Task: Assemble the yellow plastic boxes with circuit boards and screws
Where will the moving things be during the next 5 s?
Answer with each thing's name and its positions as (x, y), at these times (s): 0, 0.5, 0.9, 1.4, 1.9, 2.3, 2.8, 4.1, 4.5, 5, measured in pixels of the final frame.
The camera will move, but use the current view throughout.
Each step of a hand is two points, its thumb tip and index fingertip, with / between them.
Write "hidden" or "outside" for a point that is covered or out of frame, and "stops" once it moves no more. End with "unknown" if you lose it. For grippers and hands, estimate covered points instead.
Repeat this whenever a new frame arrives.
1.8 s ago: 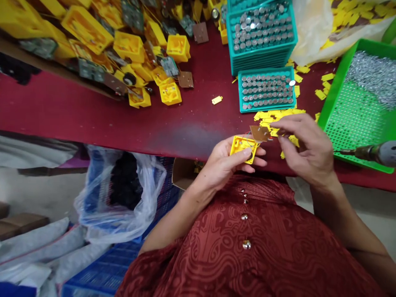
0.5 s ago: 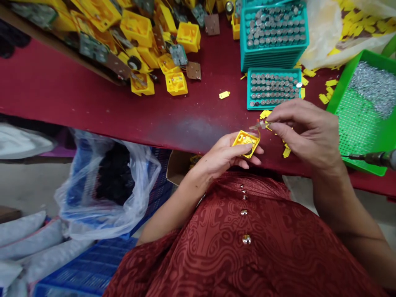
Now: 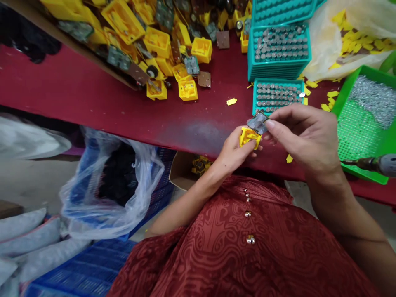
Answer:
yellow plastic box: (250, 138) (244, 132) (244, 137) (247, 139) (249, 139) (250, 141) (257, 143) (257, 144) (255, 144) (258, 147)
small brown and grey circuit board: (258, 123) (240, 144) (238, 157) (247, 155) (250, 155) (251, 155) (255, 148) (258, 146) stops
left hand: (261, 140)/(255, 132) (253, 143)/(254, 130) (253, 138)/(256, 143) (251, 142)/(256, 128) (254, 140)/(256, 129) (254, 144)/(258, 130) (253, 145)/(258, 131) (264, 155)/(262, 130) (266, 152)/(261, 133) (264, 145)/(263, 131)
right hand: (258, 121)/(264, 126) (249, 146)/(242, 147) (245, 161)/(237, 161) (254, 159)/(245, 160) (257, 155)/(252, 159) (257, 154)/(254, 157) (263, 148)/(261, 151) (267, 143)/(261, 144) (264, 145)/(259, 145) (269, 143)/(261, 143)

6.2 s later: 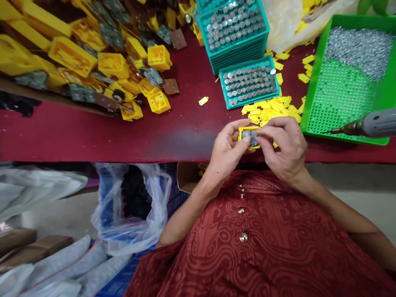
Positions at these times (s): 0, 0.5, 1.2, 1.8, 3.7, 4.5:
yellow plastic box: (249, 138) (247, 136) (248, 138) (249, 143) (263, 133) (274, 132)
small brown and grey circuit board: (250, 139) (249, 137) (249, 140) (249, 144) (263, 134) (274, 133)
grey electric screwdriver: (376, 125) (376, 125) (376, 125) (376, 125) (376, 125) outside
left hand: (256, 136)/(249, 123) (254, 136)/(247, 122) (254, 138)/(248, 124) (252, 139)/(250, 126) (274, 133)/(261, 123) (288, 131)/(274, 123)
right hand: (257, 135)/(255, 133) (257, 131)/(256, 132) (256, 131)/(257, 132) (254, 138)/(257, 145) unknown

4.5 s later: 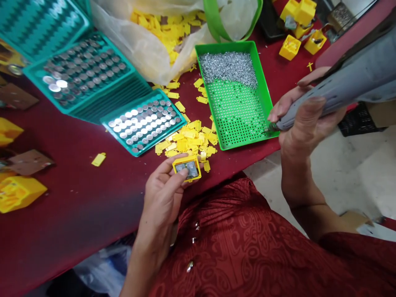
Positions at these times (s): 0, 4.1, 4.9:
yellow plastic box: (187, 169) (206, 176) (119, 205)
small brown and grey circuit board: (187, 170) (211, 178) (108, 205)
grey electric screwdriver: (343, 87) hidden (199, 191)
left hand: (197, 165)/(187, 156) (207, 178)/(209, 159) (106, 212)/(125, 173)

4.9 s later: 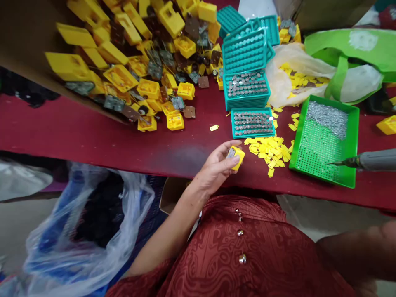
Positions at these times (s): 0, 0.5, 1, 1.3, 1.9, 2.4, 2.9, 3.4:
yellow plastic box: (236, 158) (225, 150) (220, 150) (222, 152) (223, 152) (227, 153) (229, 152) (221, 149)
silver button battery: hidden hidden hidden hidden (241, 136) (228, 150) (229, 149) (221, 147)
left hand: (244, 156)/(241, 144) (221, 142)/(226, 147) (226, 150)/(223, 143) (226, 151)/(222, 143) (227, 154)/(223, 143) (230, 158)/(229, 145) (231, 155)/(229, 145) (232, 150)/(222, 141)

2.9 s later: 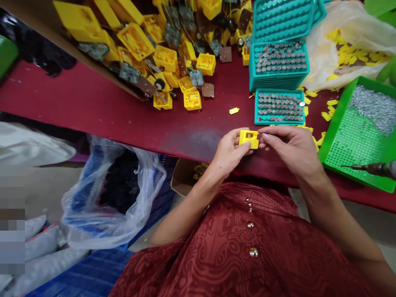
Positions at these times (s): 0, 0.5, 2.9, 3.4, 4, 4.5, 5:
yellow plastic box: (249, 139) (242, 134) hidden (282, 139) (252, 131) (243, 128) (241, 129)
silver button battery: (249, 135) (241, 132) hidden hidden hidden (239, 125) (238, 127)
silver button battery: hidden hidden hidden hidden (255, 129) (242, 125) (241, 126)
left hand: (251, 143)/(249, 131) (255, 136)/(242, 126) unknown
right hand: (259, 135)/(253, 132) (256, 129)/(254, 130) (255, 140)/(263, 138) (291, 126)/(290, 130) (256, 129)/(260, 131) (265, 116)/(260, 118) (260, 116)/(259, 123)

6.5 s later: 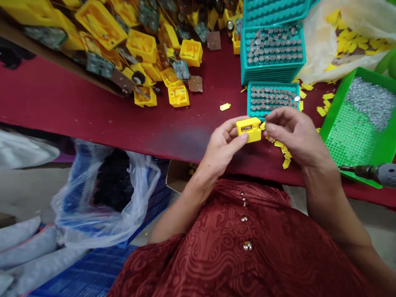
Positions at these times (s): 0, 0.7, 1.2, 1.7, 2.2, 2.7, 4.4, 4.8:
yellow plastic box: (249, 130) (260, 141) (243, 134) (244, 135) (253, 138) (255, 140) (268, 143) (275, 147)
grey electric screwdriver: (381, 174) (381, 174) (381, 174) (381, 174) (381, 174) (381, 174) (381, 174) outside
silver button battery: (244, 129) (255, 137) (238, 131) (239, 133) hidden hidden hidden hidden
silver button battery: (247, 128) (258, 136) (241, 130) (242, 132) hidden hidden hidden hidden
silver button battery: (250, 127) (261, 137) (244, 130) (245, 132) hidden hidden hidden hidden
flat yellow battery cover: hidden hidden hidden (277, 132) (260, 138) (257, 139) (269, 140) (276, 145)
left hand: (258, 136)/(252, 121) (267, 144)/(265, 131) (251, 138)/(247, 126) (252, 140)/(246, 127) (258, 144)/(253, 127) (258, 147)/(258, 131) (280, 150)/(268, 135) (290, 155)/(275, 139)
right hand: (252, 133)/(260, 125) (270, 135)/(271, 138) (274, 136)/(271, 136) (276, 130)/(272, 133) (266, 136)/(264, 140) (260, 138)/(262, 144) outside outside

